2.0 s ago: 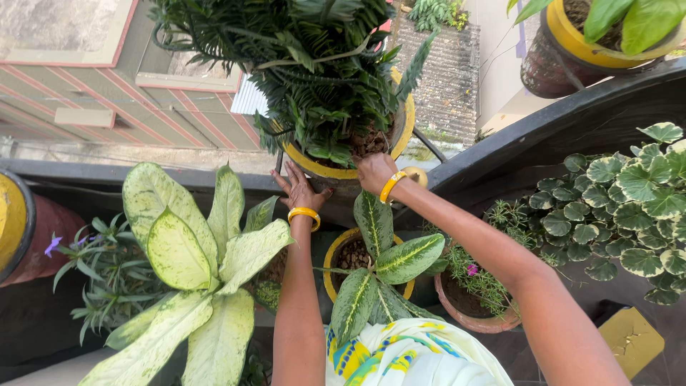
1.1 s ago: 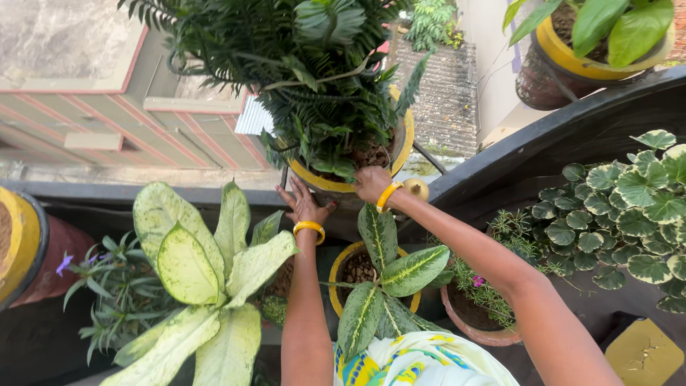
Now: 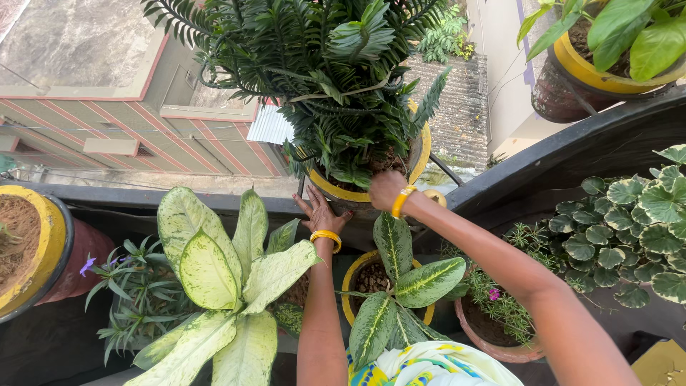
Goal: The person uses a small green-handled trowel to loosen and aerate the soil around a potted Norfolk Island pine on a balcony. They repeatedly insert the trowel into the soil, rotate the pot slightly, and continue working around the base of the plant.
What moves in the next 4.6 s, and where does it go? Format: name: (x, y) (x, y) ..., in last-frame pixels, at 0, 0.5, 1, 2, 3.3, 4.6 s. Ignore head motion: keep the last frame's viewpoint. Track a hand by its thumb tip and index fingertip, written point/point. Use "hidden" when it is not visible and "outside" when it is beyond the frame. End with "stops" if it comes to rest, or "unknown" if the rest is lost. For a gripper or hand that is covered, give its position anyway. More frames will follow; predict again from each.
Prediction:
small green-handled trowel: hidden (378, 185) (359, 185) hidden (441, 143) (406, 89)
left hand: (354, 213)/(310, 184) (351, 213)/(310, 183) (351, 214)/(310, 183) (346, 208)/(315, 183) (316, 181)/(305, 176) (326, 183)/(321, 176)
right hand: (380, 196)/(390, 199) (387, 195)/(381, 183) (368, 191)/(367, 178) (318, 169)/(312, 174) (472, 150)/(476, 146) (412, 88)/(427, 88)

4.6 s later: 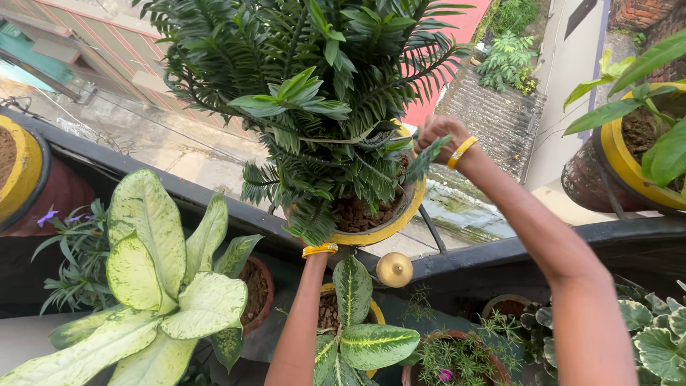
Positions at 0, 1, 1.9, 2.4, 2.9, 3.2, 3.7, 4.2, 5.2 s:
left hand: (298, 208)/(297, 198) (283, 209)/(287, 190) (331, 211)/(323, 203) (331, 216)/(323, 206) (276, 218)/(291, 215) (327, 210)/(318, 202) (365, 226)/(366, 213) (359, 219)/(362, 207) (359, 217)/(360, 203)
right hand: (418, 138)/(435, 143) (383, 146)/(389, 137) (411, 138)/(431, 135) (417, 141)/(444, 145) (413, 140)/(439, 143) (407, 147)/(413, 148) (415, 156)/(423, 161) (397, 139)/(412, 144) (399, 143)/(411, 147)

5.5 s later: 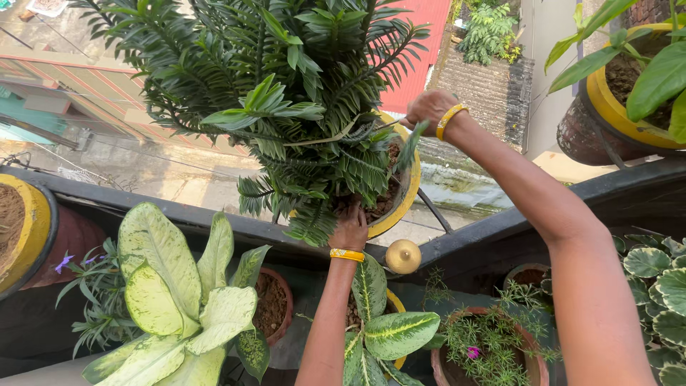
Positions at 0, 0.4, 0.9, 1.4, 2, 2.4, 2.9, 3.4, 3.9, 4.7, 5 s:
small green-handled trowel: (393, 122) (397, 134) (402, 148) (409, 138) (417, 125) (413, 131) (409, 139) hidden hidden (407, 135) (415, 126)
left hand: (359, 209)/(357, 196) (358, 210)/(356, 194) (358, 209)/(354, 194) (362, 210)/(353, 189) (360, 204)/(352, 182) (360, 204)/(353, 183) (360, 206)/(352, 185) (355, 204)/(348, 184) (356, 204)/(349, 186) (360, 200)/(356, 182) (359, 200)/(355, 182)
right hand: (404, 123)/(428, 123) (398, 139)/(422, 139) (422, 138)/(434, 142) (397, 144)/(415, 144) (422, 126)/(442, 130) (406, 133)/(425, 133) (421, 131)/(439, 136) (397, 138)/(420, 140) (411, 132)/(420, 135) (406, 139)/(421, 136) (424, 128)/(444, 131)

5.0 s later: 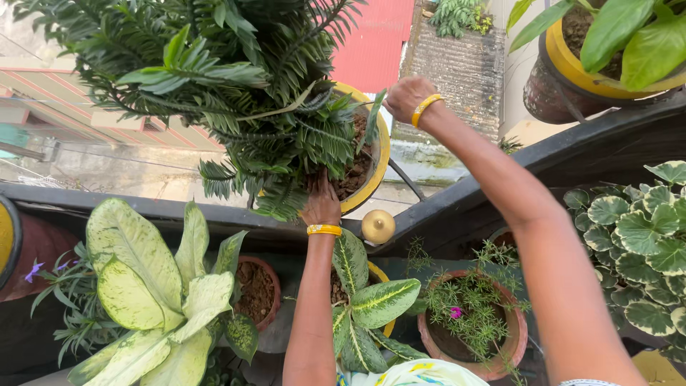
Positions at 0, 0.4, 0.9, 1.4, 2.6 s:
small green-handled trowel: (375, 103) (368, 111) (376, 115) (374, 108) (391, 144)
right hand: (384, 104)/(404, 105) (378, 112)/(394, 113) (386, 116)/(404, 116) (383, 112)/(401, 114) (394, 151)/(414, 142)

